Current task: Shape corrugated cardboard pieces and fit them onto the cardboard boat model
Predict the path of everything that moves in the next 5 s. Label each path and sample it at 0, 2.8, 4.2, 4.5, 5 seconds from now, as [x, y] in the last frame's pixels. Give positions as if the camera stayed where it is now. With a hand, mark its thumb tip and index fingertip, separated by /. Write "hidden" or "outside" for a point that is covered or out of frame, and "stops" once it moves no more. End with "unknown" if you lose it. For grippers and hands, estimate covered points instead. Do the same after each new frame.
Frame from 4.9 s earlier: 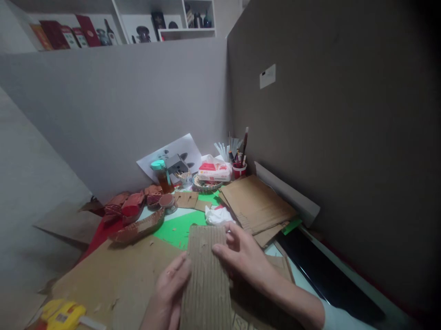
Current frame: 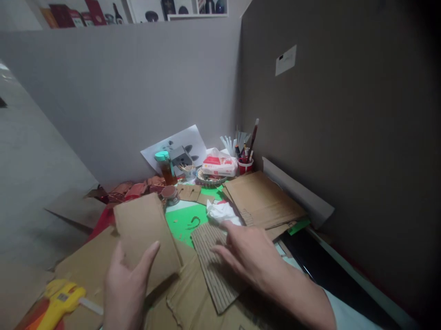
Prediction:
corrugated cardboard piece: [218, 268] hidden [184, 246] stops
corrugated cardboard piece with smooth back: [147, 240] [195, 272] [193, 288] [196, 286] [200, 296]
left hand: [156, 236]/[141, 229] [188, 260]/[192, 245] unknown
right hand: [215, 248]/[221, 239] [198, 280]/[198, 281] [197, 274]/[190, 273] [193, 284]/[185, 274] [196, 280]/[182, 271]

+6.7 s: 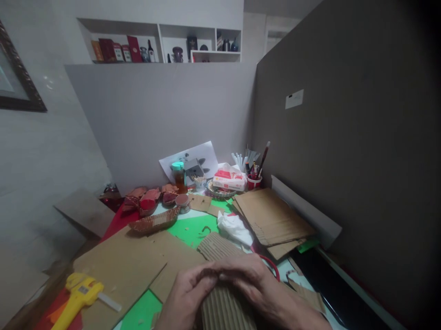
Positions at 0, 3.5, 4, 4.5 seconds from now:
corrugated cardboard piece with smooth back: [225, 307] [189, 291] [186, 307] [158, 317]
left hand: [219, 271]/[228, 259] [159, 259]/[179, 242] [154, 259]/[165, 255] unknown
right hand: [219, 278]/[201, 270] [226, 298]/[200, 276] outside/[183, 256] outside/[151, 271]

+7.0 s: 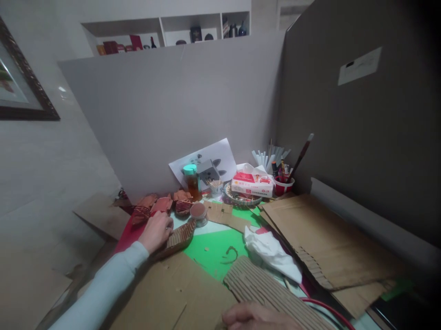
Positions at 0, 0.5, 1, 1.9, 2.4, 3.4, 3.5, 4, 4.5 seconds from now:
cardboard boat model: [172, 242] [175, 244] [168, 257] outside outside outside outside outside outside
left hand: [173, 230]/[170, 230] [174, 234]/[170, 233] [167, 233]/[165, 234] [171, 325]/[170, 318] outside outside/[170, 318] outside/[167, 323] outside outside

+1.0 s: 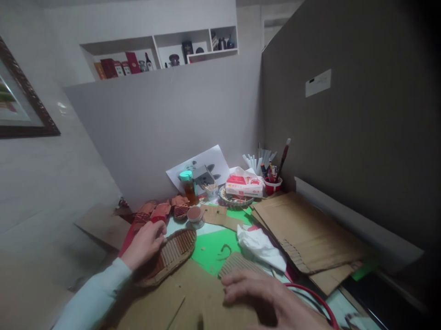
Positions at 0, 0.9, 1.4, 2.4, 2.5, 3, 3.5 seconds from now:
cardboard boat model: [167, 258] outside [178, 327] outside outside outside outside
left hand: [166, 236]/[164, 237] [171, 312]/[170, 308] outside [153, 323]/[170, 307] [150, 325]/[167, 311] outside outside

